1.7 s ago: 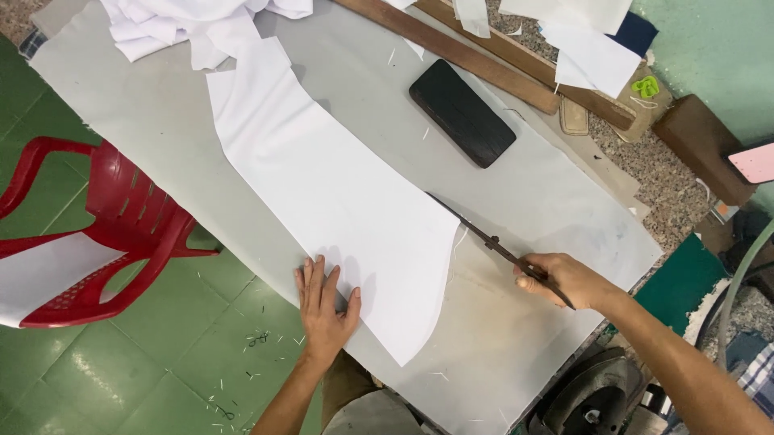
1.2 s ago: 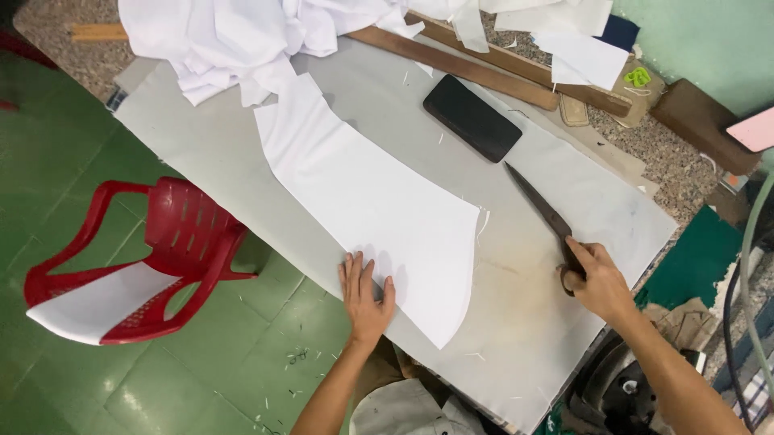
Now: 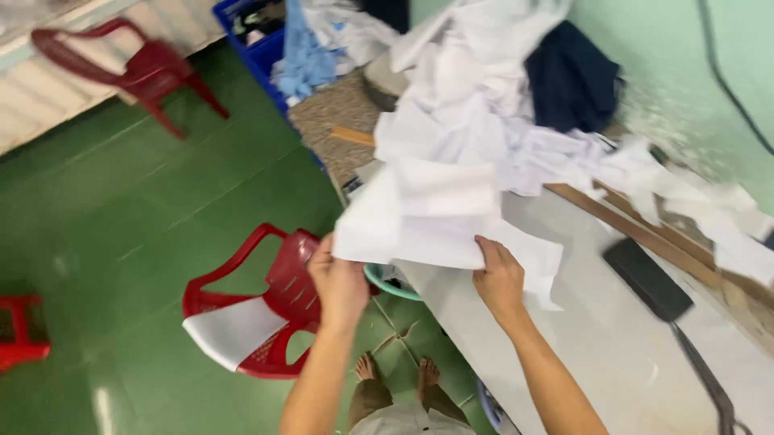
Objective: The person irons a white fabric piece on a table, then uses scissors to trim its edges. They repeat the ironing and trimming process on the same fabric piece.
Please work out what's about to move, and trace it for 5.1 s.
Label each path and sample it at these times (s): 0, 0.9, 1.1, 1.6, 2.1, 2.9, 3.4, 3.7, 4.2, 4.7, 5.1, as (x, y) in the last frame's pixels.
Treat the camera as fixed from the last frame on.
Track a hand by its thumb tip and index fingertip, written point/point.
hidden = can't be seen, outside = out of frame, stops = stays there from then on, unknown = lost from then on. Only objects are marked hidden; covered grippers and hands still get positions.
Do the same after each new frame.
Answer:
white fabric sleeve piece: (435, 224) (143, 335) (213, 340) (285, 318) hidden hidden hidden hidden hidden hidden hidden
white fabric sleeve piece: hidden hidden hidden hidden hidden (553, 186) (702, 374) (568, 319) (565, 310) (675, 297) (570, 366)
left hand: (347, 231)/(350, 232) outside/(120, 434) outside (351, 247)/(335, 230) (619, 321)/(630, 293) (568, 237)/(569, 241) (700, 286)/(700, 292) (513, 256)/(505, 259) (501, 275)/(495, 269) (560, 217)/(565, 214) (506, 233)/(503, 233)
right hand: (484, 259)/(478, 238) (254, 255)/(251, 256) (309, 296)/(309, 291) (495, 333)/(496, 320) (720, 373)/(741, 379) (594, 362)/(612, 348) outside/(761, 431) (681, 416)/(721, 420) (633, 367)/(632, 360) outside outside

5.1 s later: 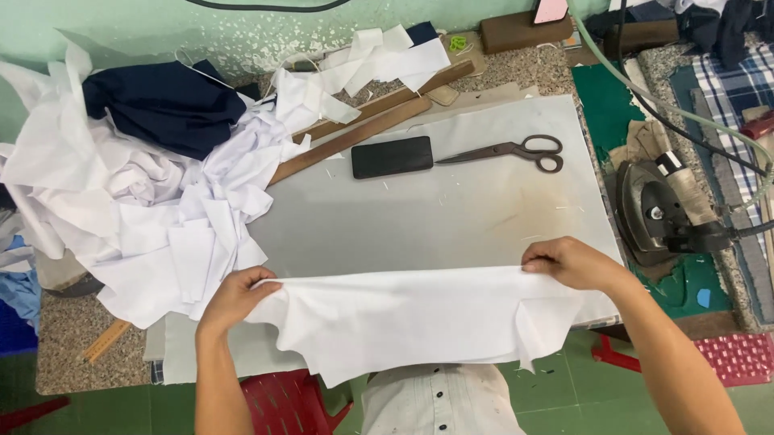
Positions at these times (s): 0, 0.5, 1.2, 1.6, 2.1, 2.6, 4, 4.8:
white fabric sleeve piece: (411, 317) (411, 255) (406, 258) (406, 258) (406, 278) (406, 277) (411, 278) (397, 276)
left hand: (278, 286)/(278, 287) (363, 278)/(356, 270) (377, 327)/(372, 318) (355, 318)/(346, 319) (363, 303)/(351, 293) (344, 248)/(329, 239) (278, 253)/(274, 257) (396, 316)/(383, 300)
right hand: (527, 268)/(525, 271) (477, 291)/(487, 279) (502, 316)/(507, 295) (511, 312)/(526, 302) (496, 300)/(501, 278) (491, 296)/(510, 302) (489, 304)/(496, 283) (486, 300)/(490, 291)

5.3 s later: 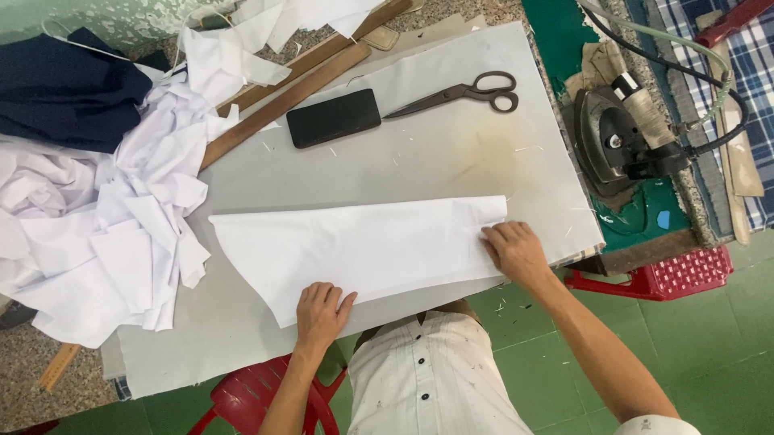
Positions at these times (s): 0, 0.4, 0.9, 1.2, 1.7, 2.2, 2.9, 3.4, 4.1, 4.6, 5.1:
left hand: (355, 297)/(340, 297) (354, 299)/(338, 304) (347, 300)/(332, 303) (345, 301)/(329, 297) (338, 304)/(322, 302) (350, 296)/(335, 297) (485, 281)/(465, 289) (464, 236)/(430, 214) (218, 316)/(187, 319) (333, 269)/(308, 245) (333, 269)/(309, 246)
right hand: (484, 241)/(485, 234) (509, 227)/(507, 229) (484, 271)/(479, 271) (487, 269)/(473, 266) (493, 280)/(477, 277) (526, 251)/(514, 242) (521, 236)/(511, 239) (450, 256)/(433, 238) (430, 259)/(417, 234) (513, 238)/(515, 206) (517, 255)/(511, 257)

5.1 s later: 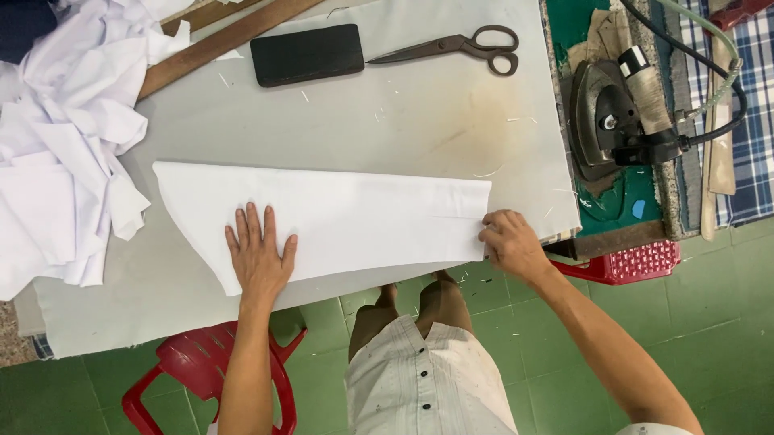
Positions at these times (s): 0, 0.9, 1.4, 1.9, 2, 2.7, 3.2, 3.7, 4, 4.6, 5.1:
steam iron: (612, 120) (612, 120) (613, 121) (489, 115) (489, 114) (495, 113) (495, 113) (495, 113) (495, 113) (495, 113) (469, 116)
left hand: (295, 236)/(269, 208) (462, 245)/(452, 237) (475, 212)/(458, 215) (616, 251)/(614, 225) (555, 240)/(548, 226) (468, 250)/(463, 237) (480, 232)/(479, 207) (485, 232)/(477, 202) (494, 229)/(467, 206) (498, 231)/(470, 214) (491, 231)/(469, 211)
right hand: (492, 237)/(485, 239) (668, 127)/(675, 105) (620, 112)/(631, 77) (476, 110)/(474, 78) (476, 111)/(476, 76) (538, 119)/(515, 96) (536, 121)/(515, 96) (536, 121)/(513, 97) (538, 121)/(513, 96) (541, 122)/(515, 95) (441, 108)/(442, 73)

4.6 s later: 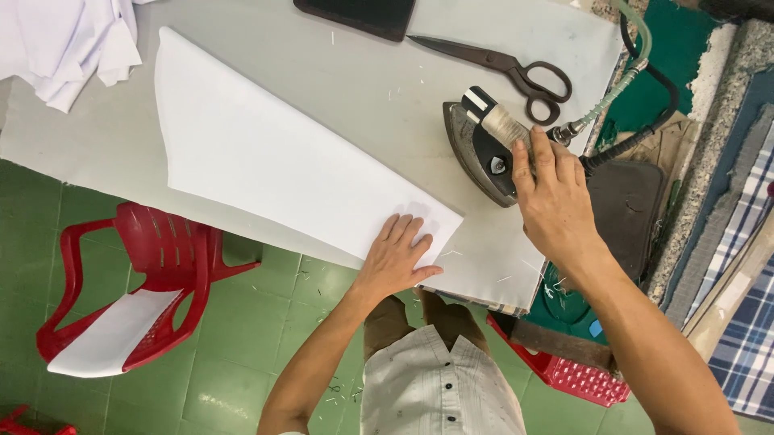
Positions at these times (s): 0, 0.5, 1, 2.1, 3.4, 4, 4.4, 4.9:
steam iron: (495, 150) (460, 139) (269, 156) (413, 205) (378, 196) (418, 238) stops
black rectangular weight block: (356, 13) (356, 13) (356, 13) (356, 13) (356, 13) (366, 5) (408, 121) (463, 19)
left hand: (443, 270)/(428, 238) (435, 265)/(428, 235) (430, 267)/(421, 239) (440, 297)/(428, 280) (306, 113)/(291, 74) (366, 38)/outside (395, 145)/(424, 111) (454, 51)/(468, 8)
right hand: (536, 186)/(519, 143) (442, 116)/(467, 84) (236, 160)/(261, 142) (385, 192)/(410, 176) (344, 173)/(376, 174) (419, 205)/(431, 232) stops

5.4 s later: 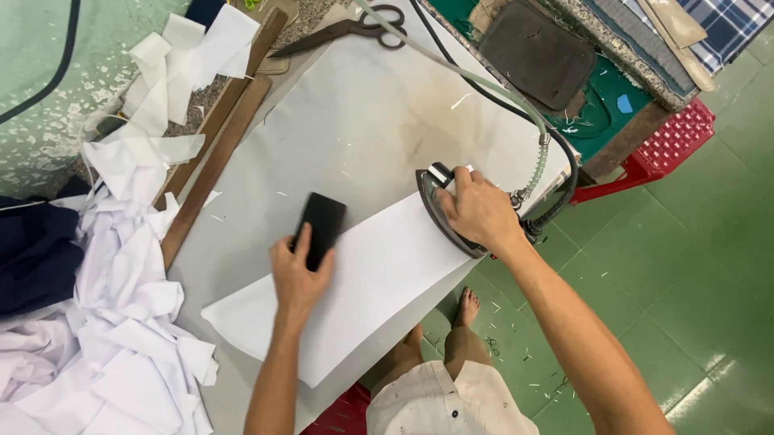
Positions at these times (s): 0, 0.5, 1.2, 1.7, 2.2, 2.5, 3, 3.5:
steam iron: (461, 211) (464, 211) (471, 198) (477, 195) (475, 115) (461, 103) (429, 124) (382, 215)
black rectangular weight block: (314, 238) (372, 243) (372, 242) (373, 242) (443, 203) (471, 191) (474, 203) (474, 203)
left hand: (331, 254)/(307, 225) (390, 252)/(370, 227) (388, 250)/(369, 226) (390, 253)/(371, 226) (464, 204)/(439, 189) (494, 189)/(467, 179) (393, 251)/(356, 247) (334, 265)/(305, 257)
right hand: (441, 194)/(460, 183) (439, 191)/(463, 192) (449, 178)/(474, 182) (451, 175)/(477, 178) (446, 108)/(470, 95) (438, 95)/(451, 81) (415, 126)/(400, 93) (379, 241)/(358, 218)

